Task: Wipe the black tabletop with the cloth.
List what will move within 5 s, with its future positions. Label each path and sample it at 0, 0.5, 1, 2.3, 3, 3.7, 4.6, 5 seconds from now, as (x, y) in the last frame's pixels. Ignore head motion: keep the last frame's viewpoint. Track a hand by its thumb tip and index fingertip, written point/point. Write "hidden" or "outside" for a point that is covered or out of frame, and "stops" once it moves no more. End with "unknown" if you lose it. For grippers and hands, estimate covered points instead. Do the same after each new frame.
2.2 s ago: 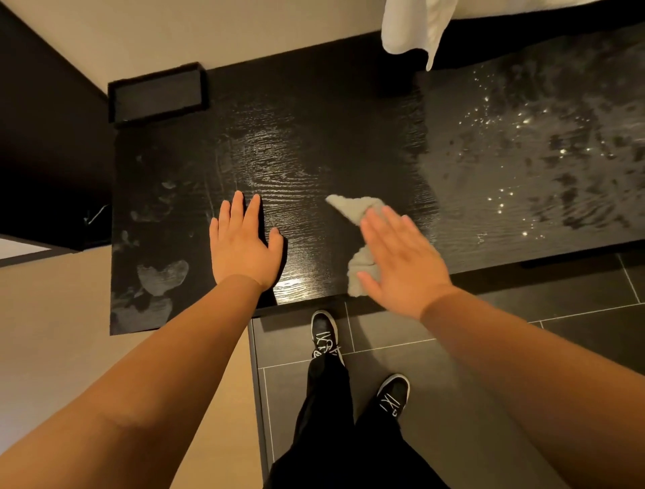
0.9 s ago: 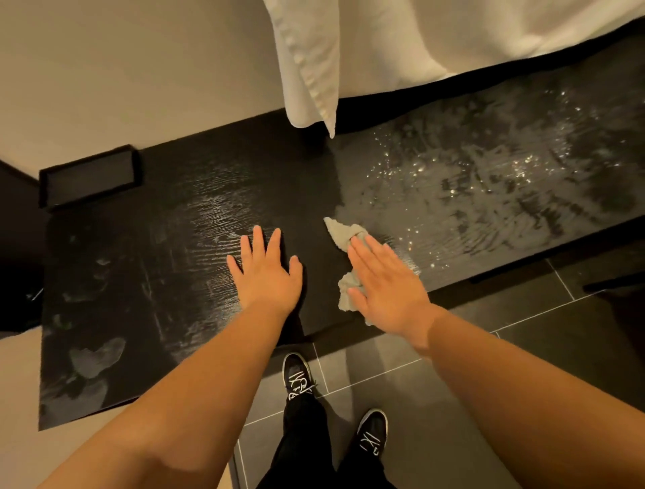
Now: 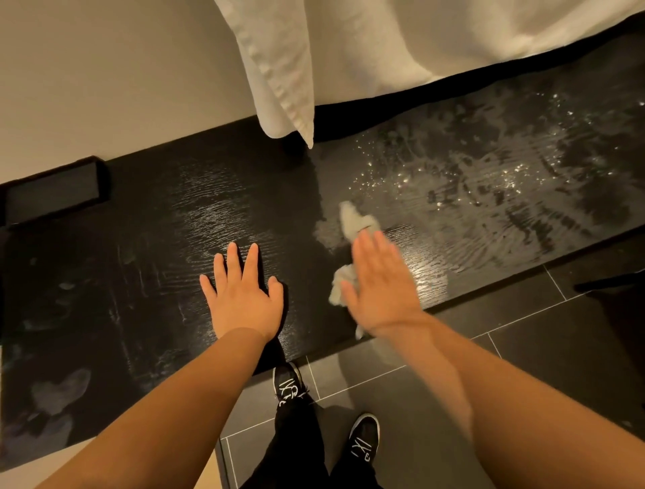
light grey cleaning cloth: (360, 251) (359, 241) (368, 229) (338, 238) (325, 230) (322, 230) (321, 205) (320, 190)
left hand: (270, 276)/(250, 246) (271, 275)/(251, 246) (270, 276)/(250, 246) (271, 276)/(251, 246) (271, 275)/(250, 245) (270, 273)/(253, 248) (280, 206)/(264, 179) (280, 207)/(264, 179)
right hand: (347, 279)/(364, 239) (346, 268)/(363, 232) (354, 251)/(370, 218) (341, 261)/(337, 223) (317, 255)/(327, 218) (322, 258)/(318, 218) (317, 227)/(321, 197) (314, 208)/(323, 179)

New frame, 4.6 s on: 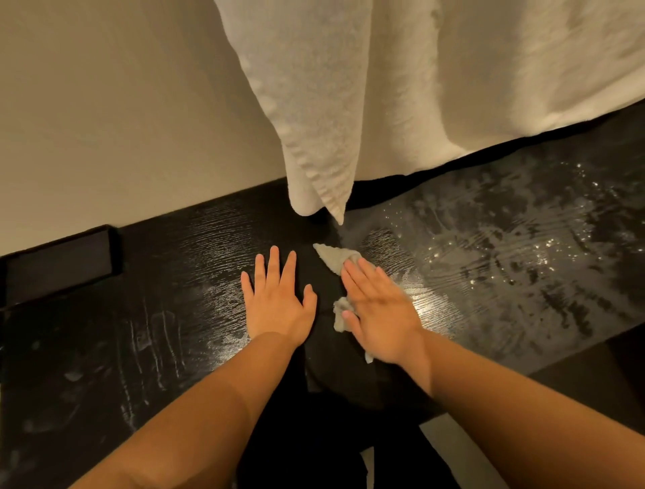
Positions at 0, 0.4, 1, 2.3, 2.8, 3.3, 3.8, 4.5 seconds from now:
light grey cleaning cloth: (351, 282) (349, 266) (346, 270) (386, 213) (398, 216) (409, 232) (420, 250) (437, 266)
right hand: (347, 308)/(349, 272) (344, 288)/(351, 253) (345, 293)/(344, 257) (373, 230)/(387, 200) (384, 233)/(400, 202) (395, 253)/(413, 220) (406, 273)/(423, 240) (422, 291)/(439, 255)

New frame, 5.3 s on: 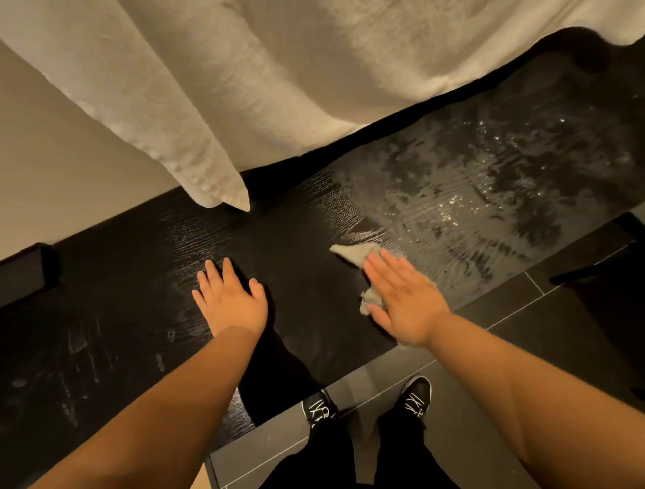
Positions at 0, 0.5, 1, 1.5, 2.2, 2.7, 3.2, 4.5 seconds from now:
light grey cleaning cloth: (373, 274) (388, 276) (393, 274) (424, 251) (447, 209) (446, 203) (412, 199) (364, 227)
left hand: (250, 282)/(224, 261) (314, 285)/(283, 264) (329, 280)/(300, 259) (321, 263)/(295, 238) stops
right hand: (372, 304)/(372, 263) (390, 306)/(384, 265) (401, 300)/(391, 261) (430, 272)/(420, 238) (442, 227)/(447, 195) (438, 223)/(446, 191) (408, 220)/(413, 188) (372, 246)/(357, 216)

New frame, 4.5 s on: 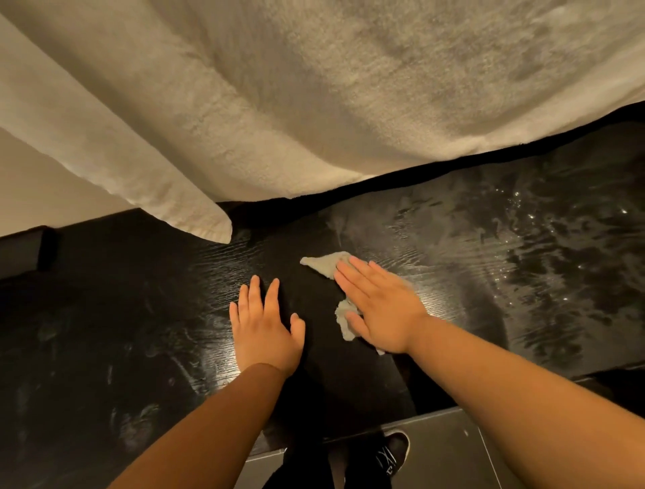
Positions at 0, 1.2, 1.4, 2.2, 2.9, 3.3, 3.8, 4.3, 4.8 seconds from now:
light grey cleaning cloth: (347, 286) (327, 223) (339, 250) (361, 209) (387, 220) (390, 198) (412, 198) (428, 211) (432, 217)
left hand: (294, 315)/(272, 281) (291, 288)/(274, 265) (298, 273)/(282, 243) (298, 272)/(283, 242) (298, 272)/(282, 241) (299, 272)/(282, 241) (299, 272)/(283, 240) (314, 267)/(293, 241) (381, 249)/(360, 220)
right hand: (349, 311)/(344, 271) (317, 239)/(326, 208) (334, 274)/(339, 239) (346, 218)/(363, 192) (372, 239)/(391, 209) (376, 209)/(393, 183) (393, 212)/(415, 187) (412, 230)/(433, 198) (423, 240)/(431, 204)

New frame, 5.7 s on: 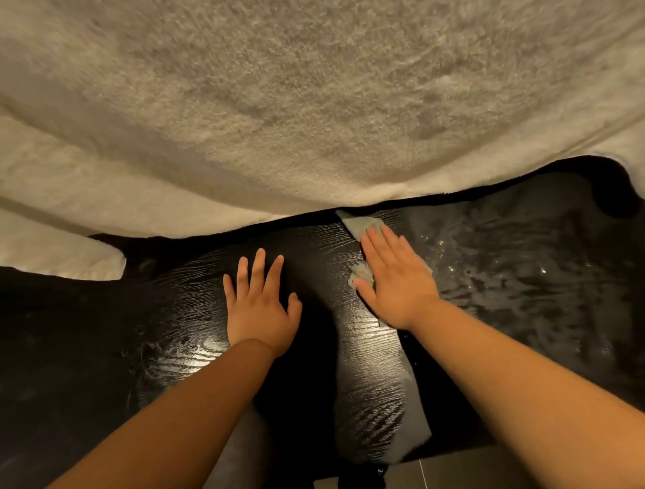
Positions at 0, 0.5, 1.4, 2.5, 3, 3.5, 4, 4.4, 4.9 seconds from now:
light grey cleaning cloth: (371, 252) (391, 253) (417, 256) (416, 288) (392, 328) (369, 353) (411, 380) (469, 377) (496, 371)
left hand: (291, 293)/(275, 257) (292, 294)/(276, 258) (291, 292)/(276, 258) (290, 292)/(274, 257) (294, 295)/(276, 258) (298, 299)/(282, 260) (319, 333)/(312, 295) (353, 357)/(339, 311) (353, 356)/(340, 311)
right hand: (358, 275)/(371, 236) (377, 277)/(393, 241) (400, 278)/(423, 244) (397, 314)/(418, 277) (375, 351)/(396, 313) (350, 377)/(373, 338) (383, 399)/(414, 364) (444, 390)/(477, 360) (478, 391)/(503, 353)

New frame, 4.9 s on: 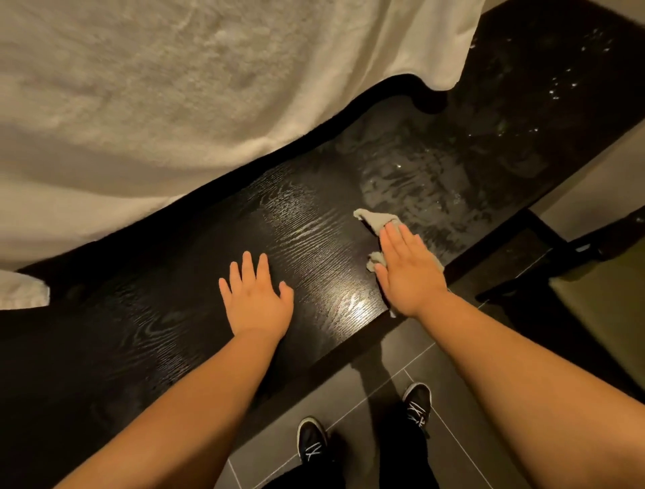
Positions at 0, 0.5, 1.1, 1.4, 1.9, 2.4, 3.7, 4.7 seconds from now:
light grey cleaning cloth: (387, 244) (413, 223) (413, 216) (411, 213) (393, 212) (391, 203) (362, 208) (356, 203)
left hand: (281, 283)/(260, 255) (343, 251)/(322, 226) (341, 253)/(321, 228) (341, 253)/(320, 229) (341, 252)/(318, 228) (342, 252)/(318, 227) (339, 246)/(308, 221) (339, 245)/(307, 222)
right hand: (378, 262)/(390, 231) (407, 241)/(415, 212) (401, 238)/(409, 206) (410, 233)/(406, 203) (394, 234)/(387, 204) (392, 221)/(382, 194) (365, 225)/(355, 200) (359, 220)/(349, 196)

